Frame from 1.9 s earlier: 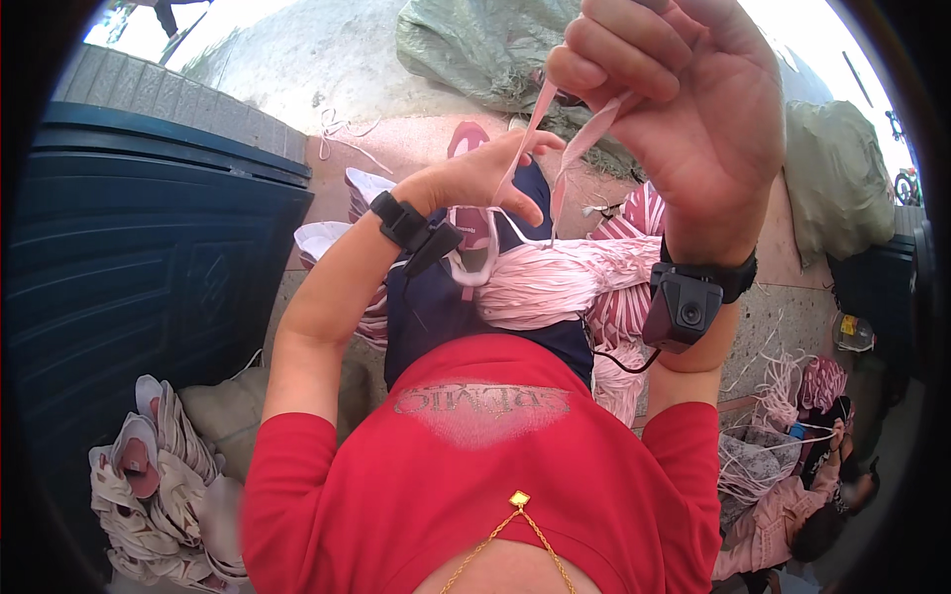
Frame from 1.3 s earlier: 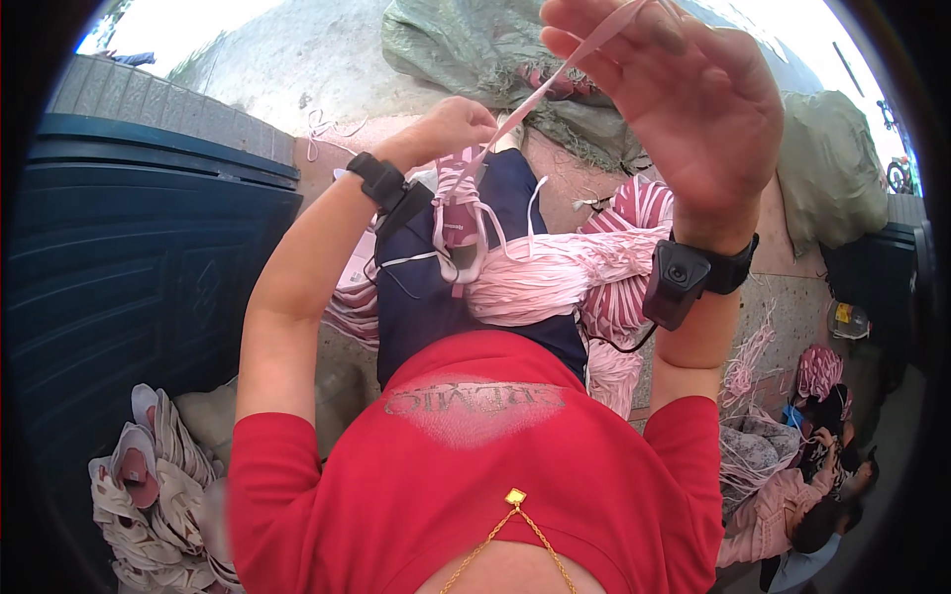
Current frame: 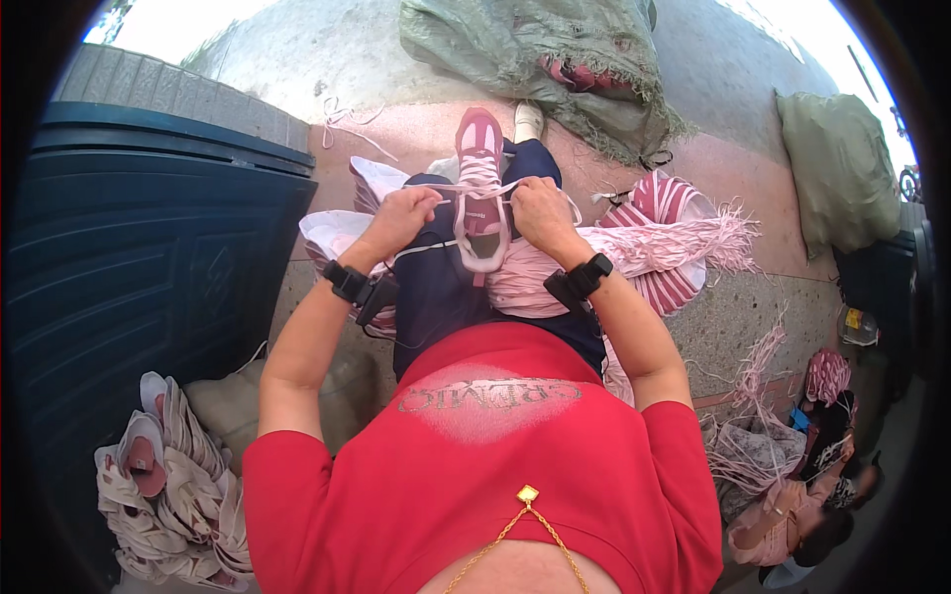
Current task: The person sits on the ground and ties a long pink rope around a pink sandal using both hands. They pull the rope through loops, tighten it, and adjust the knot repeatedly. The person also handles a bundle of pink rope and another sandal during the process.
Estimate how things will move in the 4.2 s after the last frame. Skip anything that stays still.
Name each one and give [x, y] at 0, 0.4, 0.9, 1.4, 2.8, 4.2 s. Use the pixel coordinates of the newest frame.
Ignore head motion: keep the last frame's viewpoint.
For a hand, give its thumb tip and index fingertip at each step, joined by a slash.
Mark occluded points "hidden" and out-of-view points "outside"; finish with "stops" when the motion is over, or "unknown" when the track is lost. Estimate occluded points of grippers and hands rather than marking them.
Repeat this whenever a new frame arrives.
laced pink shoe upper: [480, 190] [480, 189] [480, 184] [483, 189] [480, 186] [480, 209]
pink shoelace: [481, 186] [479, 182] [479, 178] [487, 180] [481, 180] [522, 152]
left hand: [429, 198]/[432, 200] [448, 200]/[445, 203] [470, 205]/[451, 203] [472, 205]/[469, 193] [443, 183]/[455, 157] [501, 200]/[515, 184]
right hand: [518, 201]/[517, 198] [513, 200]/[513, 194] [500, 210]/[512, 205] [515, 203]/[522, 199] [491, 203]/[493, 213] [658, 97]/[628, 80]

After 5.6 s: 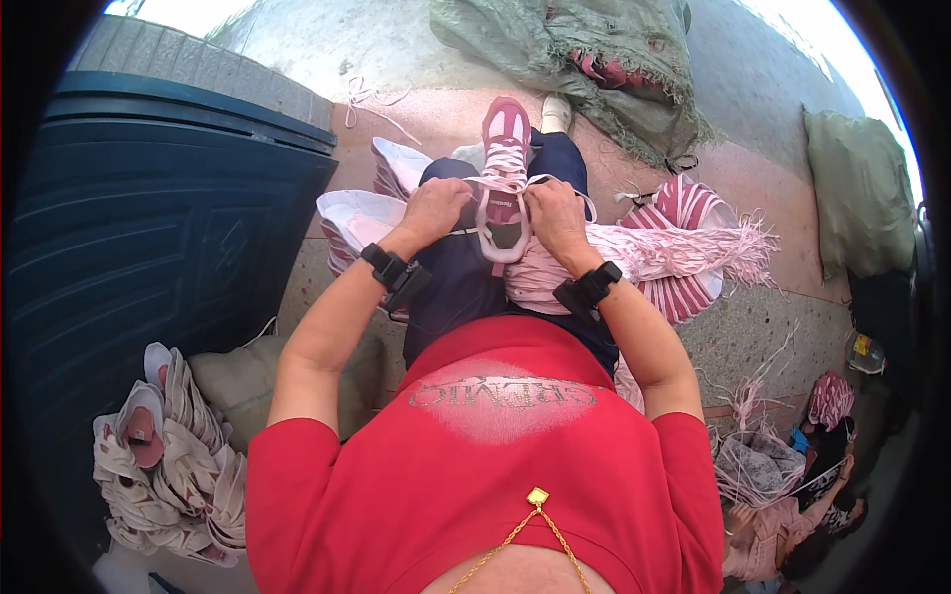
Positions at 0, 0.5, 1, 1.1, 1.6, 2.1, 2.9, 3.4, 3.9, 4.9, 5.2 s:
laced pink shoe upper: [504, 181] [502, 181] [502, 180] [502, 181] [505, 179] [506, 179] [507, 233] stops
unlaced pink shoe upper: hidden hidden hidden hidden hidden hidden hidden hidden hidden [450, 102] [494, 131]
stack of pink shoe uppers: [357, 235] [357, 235] [357, 235] [357, 235] [357, 235] [357, 235] [357, 235] [357, 235] [362, 243] [375, 198] [375, 198]
left hand: [466, 194]/[465, 191] [471, 190]/[470, 186] [473, 189]/[469, 190] [472, 190]/[469, 192] [485, 191]/[478, 195] [469, 195]/[470, 190] [374, 93]/[380, 90] [185, 244]/[185, 239] [327, 208]/[326, 206] [411, 303]/[424, 285] [360, 319]/[362, 311]
right hand: [529, 197]/[532, 200] [532, 195]/[539, 197] [533, 197]/[539, 199] [533, 197]/[538, 200] [530, 197]/[537, 199] [547, 195]/[547, 191] [592, 130]/[602, 116] [656, 228]/[656, 220] [563, 202]/[561, 193] [424, 131]/[444, 130] [482, 152]/[481, 153]

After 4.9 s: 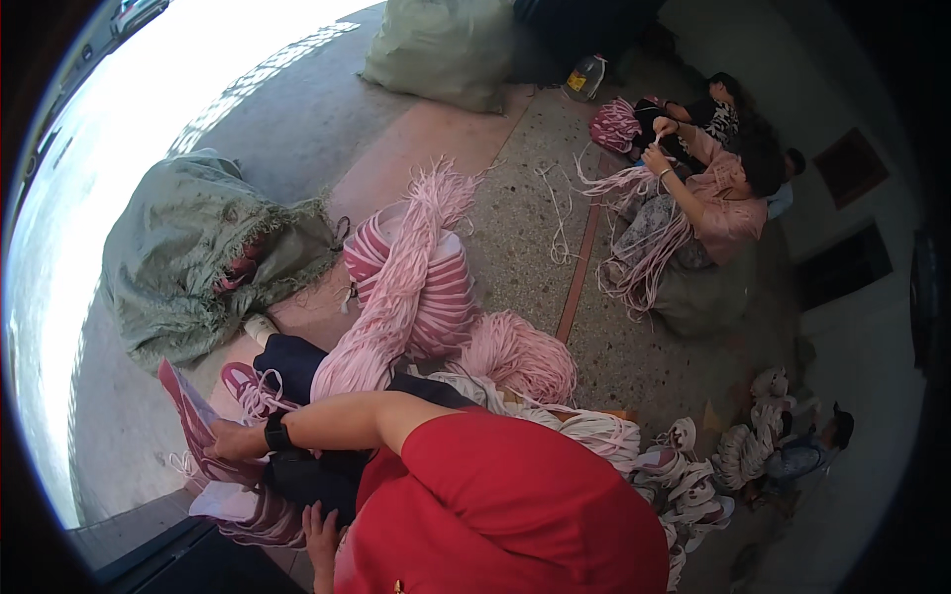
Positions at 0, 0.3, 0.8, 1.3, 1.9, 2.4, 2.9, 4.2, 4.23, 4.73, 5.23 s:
unlaced pink shoe upper: [196, 423] [224, 408] [227, 416] [270, 390] [253, 416] [263, 414] [253, 412] stops
stack of pink shoe uppers: [250, 509] [250, 509] [244, 521] [211, 527] [239, 552] stops
left hand: [346, 528]/[334, 512] [348, 571]/[343, 566] [249, 480]/[244, 474] [250, 465]/[236, 459] [259, 454]/[247, 437] [297, 448]/[282, 418] [314, 443]/[310, 420] [167, 442]/[172, 449] [161, 437]/[166, 443] [264, 437]/[253, 451] [271, 445]/[266, 444]
right hand: [208, 454]/[216, 438] [235, 426]/[239, 424] [237, 424]/[231, 415] [270, 348]/[265, 359] [277, 383]/[283, 400] [285, 384]/[277, 409] [288, 411]/[274, 400] [257, 405]/[235, 397] [250, 406]/[227, 395] [293, 426]/[268, 412] [293, 422]/[288, 418]

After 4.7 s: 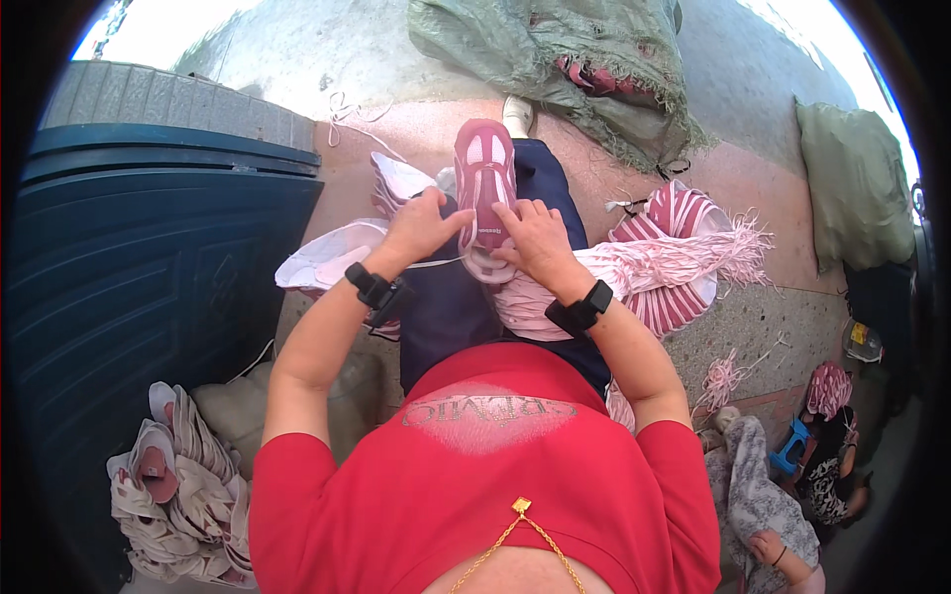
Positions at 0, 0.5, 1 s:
left hand: [466, 216]/[437, 205] [457, 223]/[453, 214] [464, 216]/[455, 206]
right hand: [501, 248]/[502, 212] [504, 244]/[505, 237] [531, 236]/[537, 213]

